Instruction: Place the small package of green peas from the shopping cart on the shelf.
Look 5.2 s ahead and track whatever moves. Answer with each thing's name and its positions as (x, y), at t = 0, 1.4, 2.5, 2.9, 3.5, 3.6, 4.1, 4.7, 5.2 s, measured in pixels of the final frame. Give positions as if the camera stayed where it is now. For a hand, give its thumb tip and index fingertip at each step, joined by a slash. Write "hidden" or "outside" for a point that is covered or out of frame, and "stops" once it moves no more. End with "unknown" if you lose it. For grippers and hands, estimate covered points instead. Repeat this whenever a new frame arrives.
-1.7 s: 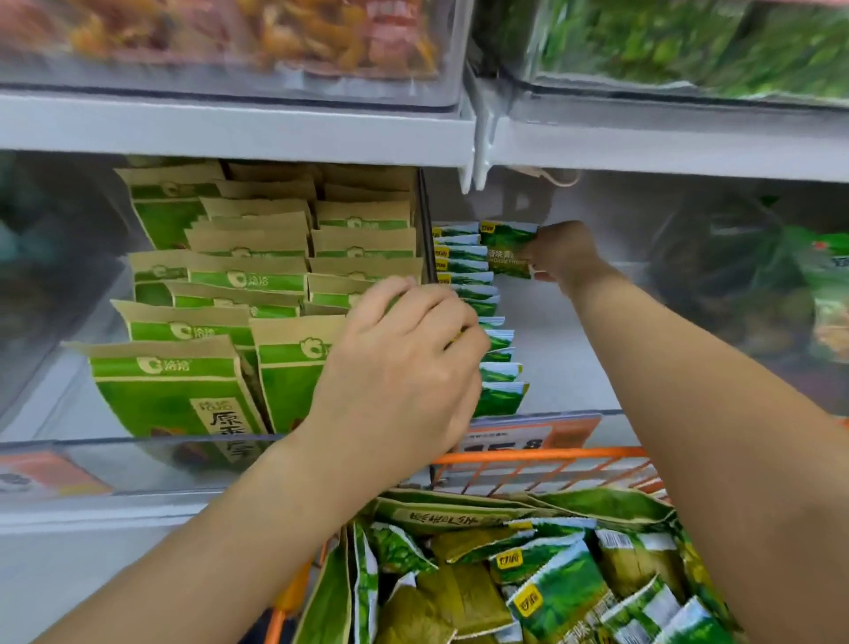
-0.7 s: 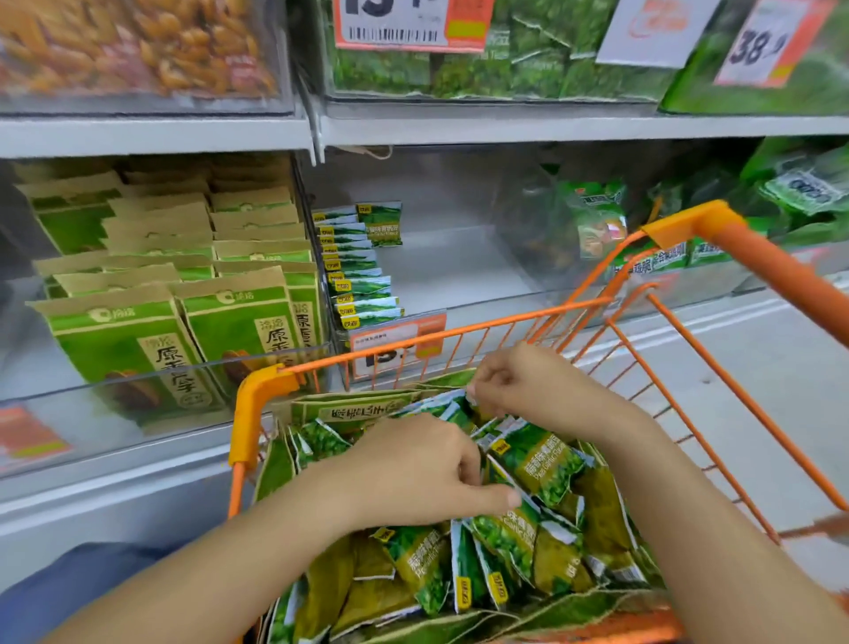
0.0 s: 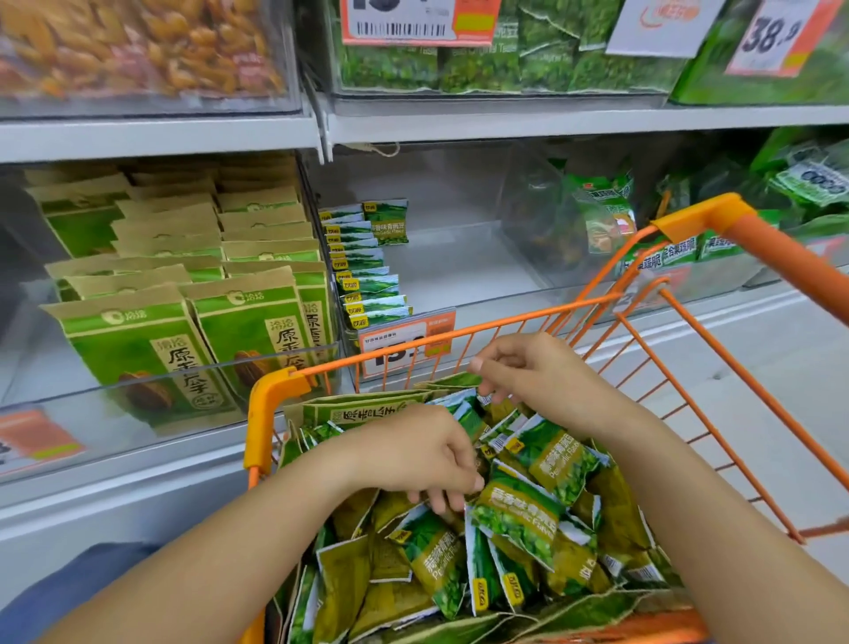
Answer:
small green pea packet: (517, 514) (457, 246) (386, 224) stops
small green pea packet: (550, 458) (550, 458) (550, 458) (550, 458) (524, 487) (521, 484) (454, 355) (432, 235) (393, 235)
left hand: (487, 473)/(470, 489) (417, 327)/(407, 288) (413, 341)/(400, 314) (452, 385)/(457, 379) (448, 395)/(458, 388) (447, 392)/(459, 388) (444, 367)/(444, 364) (400, 330)/(382, 328) (393, 310)/(381, 327)
right hand: (468, 358)/(469, 374) (458, 247)/(461, 241) (422, 199)/(418, 195) (524, 387)/(551, 393) (511, 489)/(512, 429) (507, 488)/(505, 451) (444, 370)/(449, 350) (428, 242)/(445, 229) (393, 243)/(402, 242)

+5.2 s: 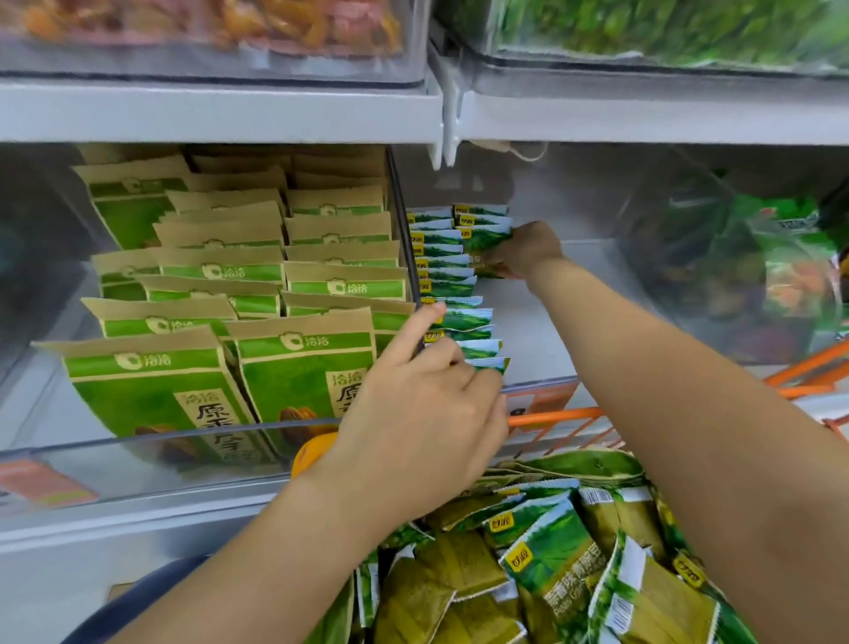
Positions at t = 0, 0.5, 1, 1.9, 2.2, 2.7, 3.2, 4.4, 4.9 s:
small green pea packet: (657, 604) (657, 604) (630, 595) (568, 484) (558, 460) (570, 273) (485, 257) (495, 272) (495, 272)
left hand: (496, 375)/(470, 385) (491, 379)/(465, 383) (553, 502)/(551, 482) (575, 469)/(566, 418) (553, 461)/(536, 434) (514, 450)/(535, 397) (503, 441)/(532, 395) (528, 456)/(543, 396) (531, 501)/(541, 458)
right hand: (482, 257)/(492, 256) (547, 224)/(536, 218) outside/(644, 575) (577, 456)/(548, 441) (594, 456)/(566, 438) (570, 280)/(580, 259) (493, 264)/(504, 256) (645, 278)/(645, 283) outside/(768, 626)

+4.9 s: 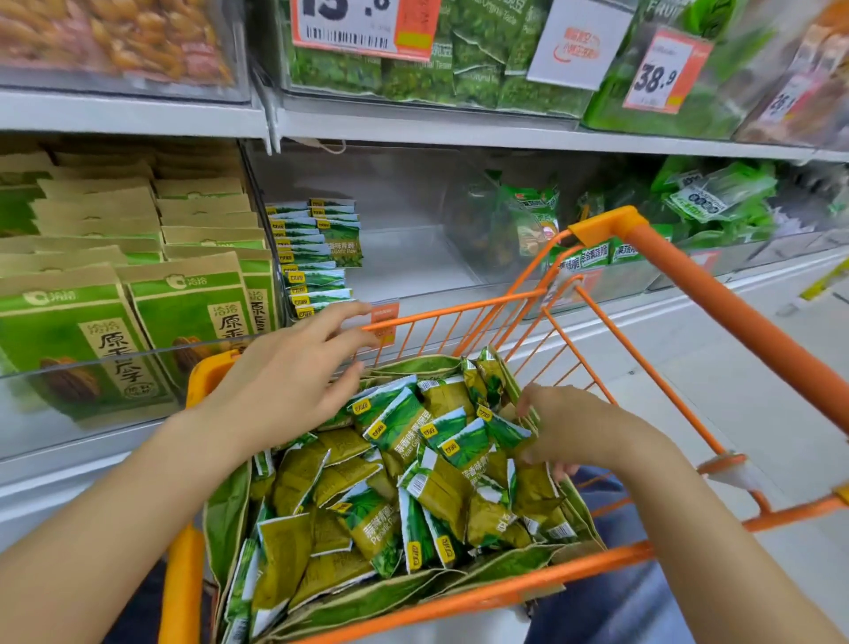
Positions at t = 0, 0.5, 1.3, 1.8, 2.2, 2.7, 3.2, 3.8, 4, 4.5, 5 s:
small green pea packet: (533, 471) (397, 347) (399, 265) (351, 249) (344, 242) (335, 242) (335, 242) (335, 242) (335, 242) hidden hidden
small green pea packet: hidden hidden hidden hidden hidden (463, 370) (472, 366) (382, 330) (377, 312) (364, 247) (351, 253)
left hand: (365, 365)/(375, 347) (419, 375)/(416, 312) (341, 321)/(331, 304) (332, 309)/(317, 313) (328, 310)/(316, 316) (338, 317)/(336, 312) (364, 367)/(370, 366) (382, 342)/(393, 340) (375, 312)/(385, 315) (334, 349)/(344, 303) (336, 337)/(339, 302)
right hand: (529, 457)/(520, 424) (405, 311)/(392, 306) (397, 273)/(426, 283) (348, 263)/(363, 254) (342, 249)/(358, 223) (406, 230)/(407, 230) (474, 360)/(500, 370) (398, 315)/(393, 311) (386, 322)/(383, 312) (370, 246)/(379, 226) (355, 258)/(366, 229)

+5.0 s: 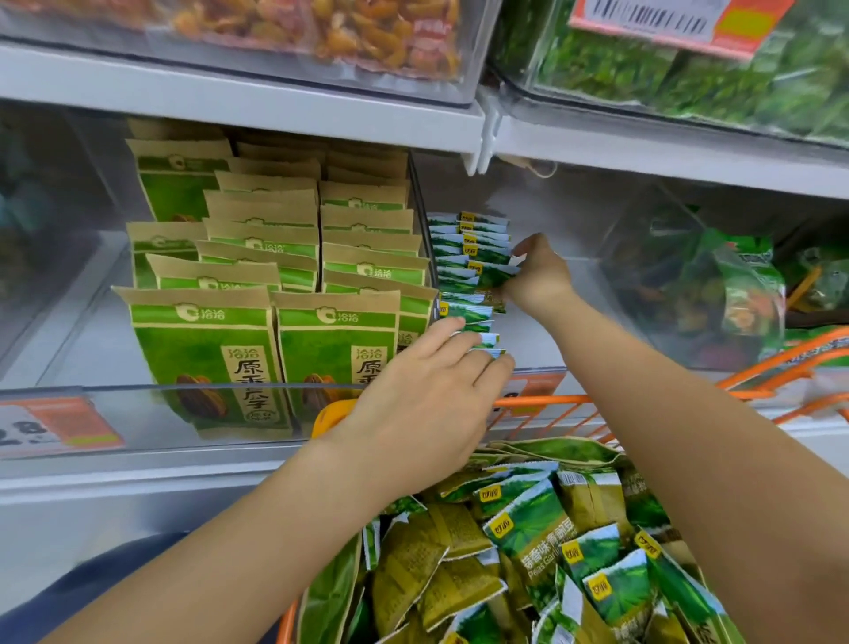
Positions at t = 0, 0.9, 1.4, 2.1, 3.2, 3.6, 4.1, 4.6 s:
small green pea packet: (492, 280) (511, 303) (511, 303) (511, 303) hidden hidden hidden hidden
small green pea packet: (594, 501) (591, 504) (591, 503) (616, 505) (548, 294) (501, 298) (505, 300) (505, 312)
left hand: (478, 402)/(486, 354) (504, 473)/(505, 436) (504, 477)/(507, 453) (504, 485)/(544, 423) (500, 413)/(517, 370) (482, 421)/(505, 394) stops
right hand: (497, 287)/(515, 256) (594, 508)/(616, 467) (609, 507)/(617, 480) (631, 459)/(658, 461) (550, 299)/(575, 295) (518, 305)/(520, 300) (513, 310)/(531, 304) (530, 291)/(544, 287)

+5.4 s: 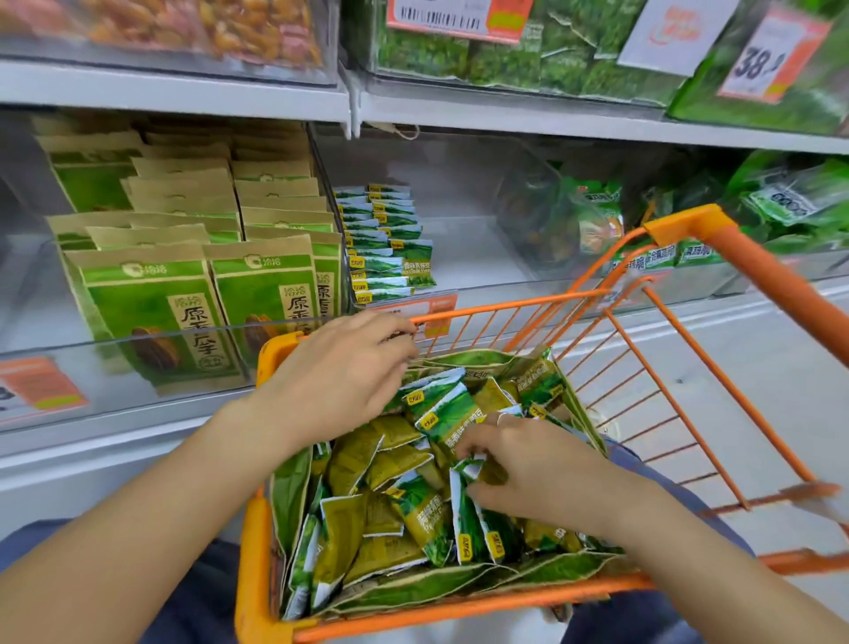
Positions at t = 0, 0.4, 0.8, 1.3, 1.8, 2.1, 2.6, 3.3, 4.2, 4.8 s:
small green pea packet: (494, 465) (463, 414) (445, 330) (467, 268) (426, 265) (419, 272) (413, 261) (414, 259) (414, 259) hidden
small green pea packet: hidden hidden hidden (433, 393) (433, 393) (433, 393) (433, 393) (433, 393) (455, 298) (422, 269)
left hand: (407, 366)/(410, 363) (462, 374)/(459, 363) (433, 341)/(432, 330) (417, 329)/(412, 305) (403, 362)/(407, 308) (402, 357)/(407, 310) (402, 358)/(407, 308) (425, 361)/(431, 359) (419, 314)/(408, 310) (391, 326)/(396, 315)
right hand: (463, 487)/(449, 450) (460, 389)/(444, 349) (455, 338)/(443, 327) (471, 270)/(473, 259) (422, 266)/(437, 250) (412, 290)/(430, 263) (411, 273)/(431, 229) (444, 376)/(448, 361) (462, 300)/(466, 290) (427, 264)/(434, 255)

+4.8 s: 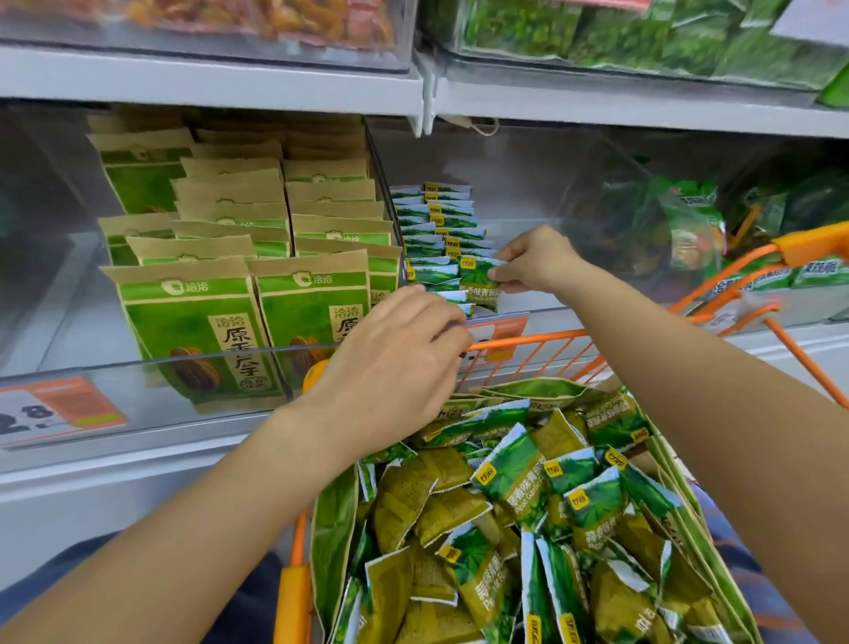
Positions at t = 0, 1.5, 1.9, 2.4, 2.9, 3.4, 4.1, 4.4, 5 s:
small green pea packet: (512, 474) (494, 377) (531, 343) (521, 279) (490, 289) (494, 291) (494, 291) (494, 291) hidden
small green pea packet: (569, 469) (569, 469) (569, 469) (569, 469) (569, 469) (562, 469) (526, 385) (535, 263) (487, 291)
left hand: (451, 353)/(456, 339) (504, 371)/(452, 394) (478, 367)/(471, 338) (445, 399)/(457, 339) (442, 401)/(456, 341) (480, 415)/(499, 343) (500, 369)/(484, 353) (454, 397)/(467, 334) (454, 386)/(467, 333)
right hand: (488, 275)/(496, 264) (510, 354)/(527, 356) (541, 345)/(539, 336) (529, 273)/(539, 268) (497, 298)/(511, 269) (567, 470)/(550, 453) (518, 386)/(521, 376) (543, 246)/(544, 232) (494, 300)/(502, 292)

